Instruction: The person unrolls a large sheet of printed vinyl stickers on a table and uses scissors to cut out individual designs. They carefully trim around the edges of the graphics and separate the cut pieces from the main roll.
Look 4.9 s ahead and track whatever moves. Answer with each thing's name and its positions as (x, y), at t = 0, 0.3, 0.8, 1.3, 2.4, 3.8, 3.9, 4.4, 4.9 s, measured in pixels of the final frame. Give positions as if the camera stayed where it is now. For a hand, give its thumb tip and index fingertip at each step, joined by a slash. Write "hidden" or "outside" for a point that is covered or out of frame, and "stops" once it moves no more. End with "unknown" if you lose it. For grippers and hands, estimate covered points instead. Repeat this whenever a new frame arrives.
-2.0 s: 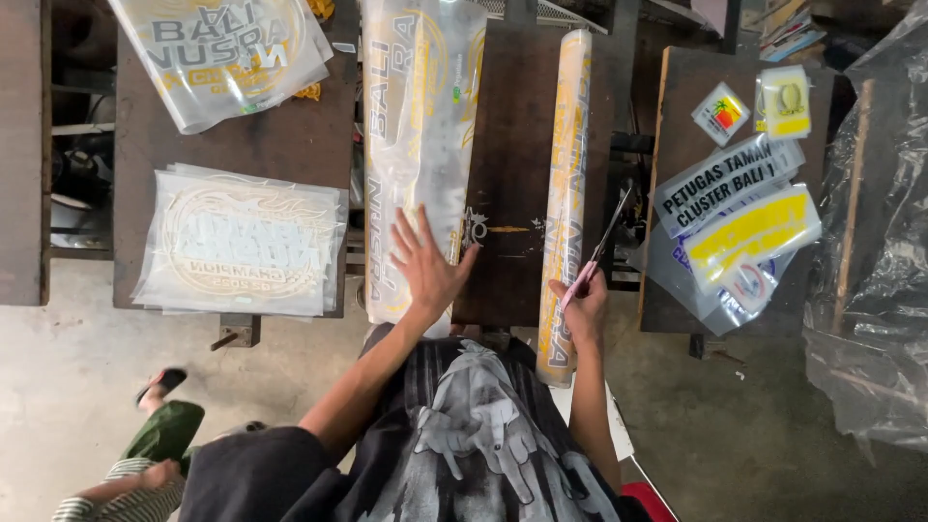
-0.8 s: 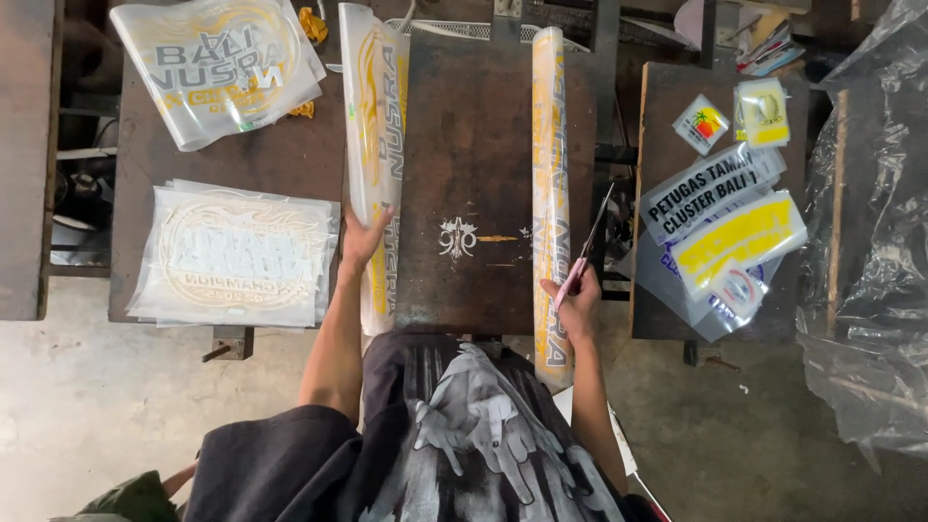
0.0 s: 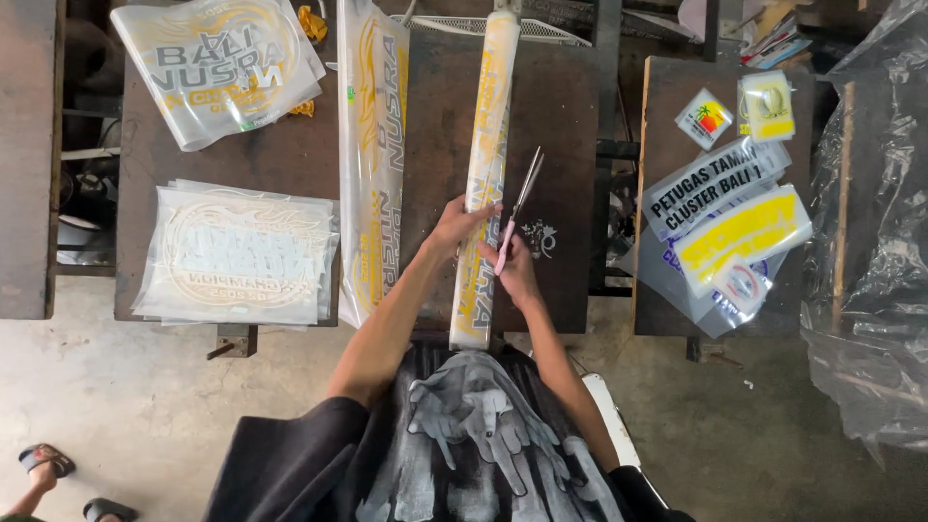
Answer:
pink-handled scissors: (512, 220) (546, 236) (531, 249) stops
roll of printed transfer film: (486, 181) (490, 160) (524, 204) (499, 264) (503, 258) (512, 253) (511, 252) (513, 251) (500, 259)
left hand: (502, 208)/(492, 204) (503, 201)/(490, 189) (489, 254)/(491, 221) (475, 287)/(478, 261) (484, 269)/(487, 255) (489, 237)/(492, 232) (486, 228)/(491, 223) (484, 224)/(491, 218) (480, 270)/(481, 263)
right hand: (471, 245)/(487, 241) (522, 258)/(537, 265) (524, 271)/(529, 275) (502, 283)/(509, 276) (504, 277)/(500, 265) (499, 272)/(507, 274) (498, 273)/(508, 274) (526, 257)/(518, 235) (505, 252)/(501, 248)

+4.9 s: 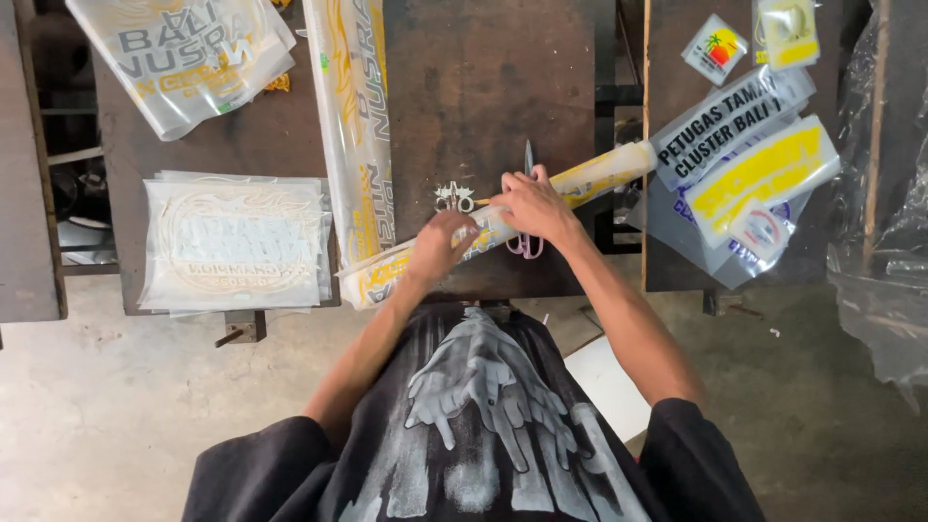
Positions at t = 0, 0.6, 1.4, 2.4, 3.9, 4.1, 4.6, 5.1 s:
roll of printed transfer film: (497, 220) (500, 219) (460, 125) (471, 135) (459, 144) (459, 149) (449, 154) (441, 148)
left hand: (476, 234)/(476, 226) (461, 246)/(474, 218) (480, 197)/(426, 130) (446, 221)/(401, 185) (390, 213)/(365, 200) (386, 210)/(361, 202) (397, 215)/(360, 196) (399, 224)/(361, 190)
right hand: (502, 213)/(498, 209) (501, 239)/(490, 207) (464, 117)/(473, 112) (511, 154)/(515, 137) (541, 161)/(550, 147) (544, 160)/(556, 148) (531, 224)/(533, 218) (529, 233)/(541, 230)

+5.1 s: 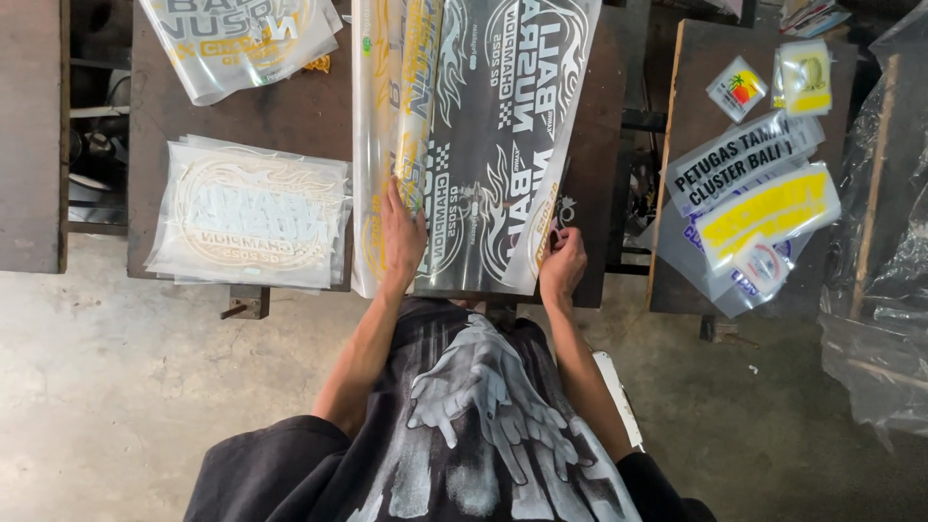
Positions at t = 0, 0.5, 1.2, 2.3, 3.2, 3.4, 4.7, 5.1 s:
pink-handled scissors: (555, 226) (547, 215) (570, 243) (612, 213) (632, 214) (633, 220) (614, 337) (609, 344)
roll of printed transfer film: (476, 145) (482, 139) (482, 148) (494, 154) (501, 154) (497, 164) (506, 187) (505, 180)
left hand: (424, 214)/(393, 176) (437, 213)/(400, 172) (430, 227)/(417, 180) (441, 247)/(435, 226) (506, 264)/(504, 254) (576, 299)/(580, 318) (579, 290)/(576, 295) (582, 293)/(575, 300)
right hand: (548, 239)/(561, 237) (545, 249)/(554, 253) (568, 259)/(586, 256) (573, 234)/(582, 235) (588, 239)/(601, 238) (589, 244)/(603, 243) (574, 342)/(574, 368) (569, 350)/(569, 377)

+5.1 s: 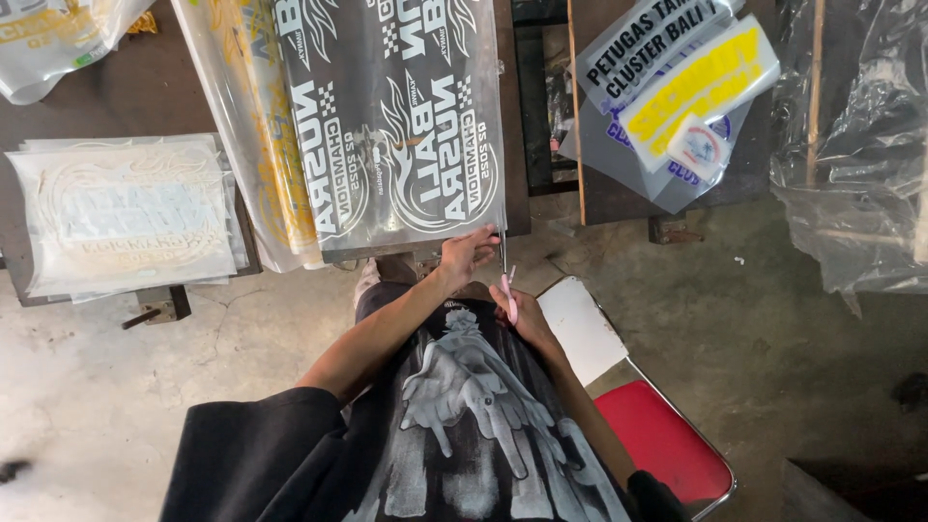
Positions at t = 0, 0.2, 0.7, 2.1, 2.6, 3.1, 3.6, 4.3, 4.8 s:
pink-handled scissors: (506, 273) (504, 271) (504, 269) (502, 258) (501, 251) (499, 242) (498, 235) (499, 228) (501, 224)
right hand: (487, 286)/(495, 314) (485, 286)/(495, 313) (485, 287)/(497, 310) (481, 274)/(497, 298) (481, 266)/(497, 291) (479, 257)/(494, 283) (477, 250)/(494, 278) (479, 243)/(496, 271) (482, 239)/(498, 266)

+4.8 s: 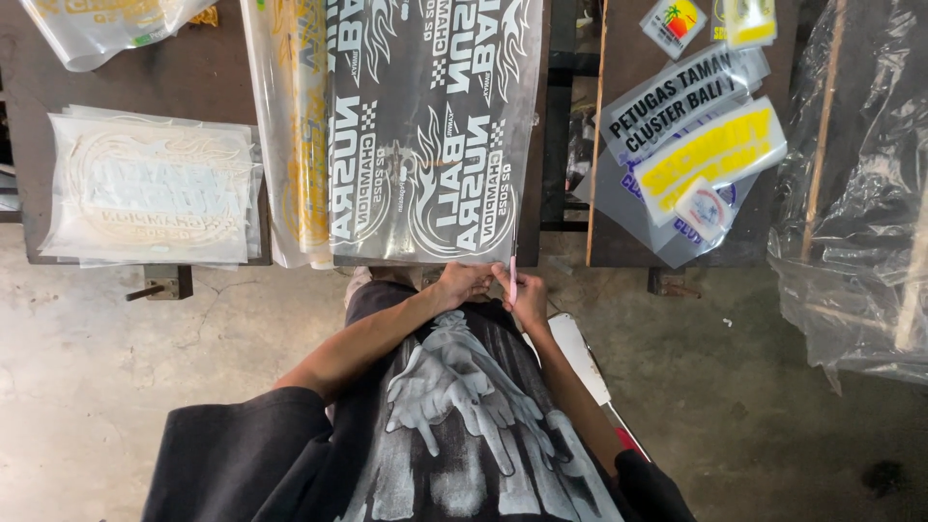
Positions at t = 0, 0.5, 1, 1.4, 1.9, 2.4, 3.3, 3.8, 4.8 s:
pink-handled scissors: (513, 255) (514, 244) (514, 233) (512, 225) (511, 223) (508, 227) (521, 209) (508, 204) (508, 188)
roll of printed transfer film: (415, 128) (416, 114) (411, 100) stops
left hand: (500, 266)/(491, 271) (502, 268)/(490, 274) (499, 266)/(485, 270) (497, 269)/(489, 274) (507, 270)/(494, 284) (516, 213)/(501, 201) (507, 209)/(501, 182) (495, 203)/(496, 204) (500, 199)/(497, 195)
right hand: (494, 266)/(505, 294) (492, 254)/(501, 280) (487, 241)/(497, 267) (487, 234)/(501, 265) (492, 237)/(499, 254) (491, 234)/(500, 248) (506, 224)/(517, 235) (489, 220)/(497, 237) (488, 199)/(496, 218)

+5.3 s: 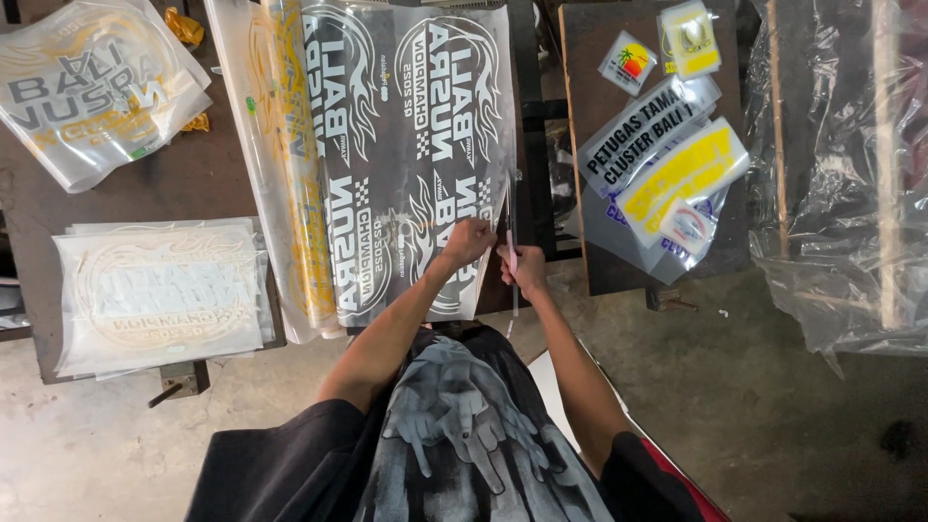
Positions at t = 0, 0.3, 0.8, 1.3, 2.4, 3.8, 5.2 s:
pink-handled scissors: (509, 232) (509, 225) (509, 215) (508, 203) (510, 182) (509, 145) (509, 127)
left hand: (496, 236)/(487, 243) (494, 239)/(487, 244) (497, 249)/(485, 245) (499, 250)/(485, 245) (501, 251)/(484, 245) (497, 248)/(484, 242) (501, 127)/(498, 114)
right hand: (495, 245)/(504, 262) (496, 240)/(504, 258) (492, 233)/(501, 250) (489, 218)/(500, 236) (485, 193)/(502, 218) (486, 153)/(503, 179) (491, 143)/(507, 160)

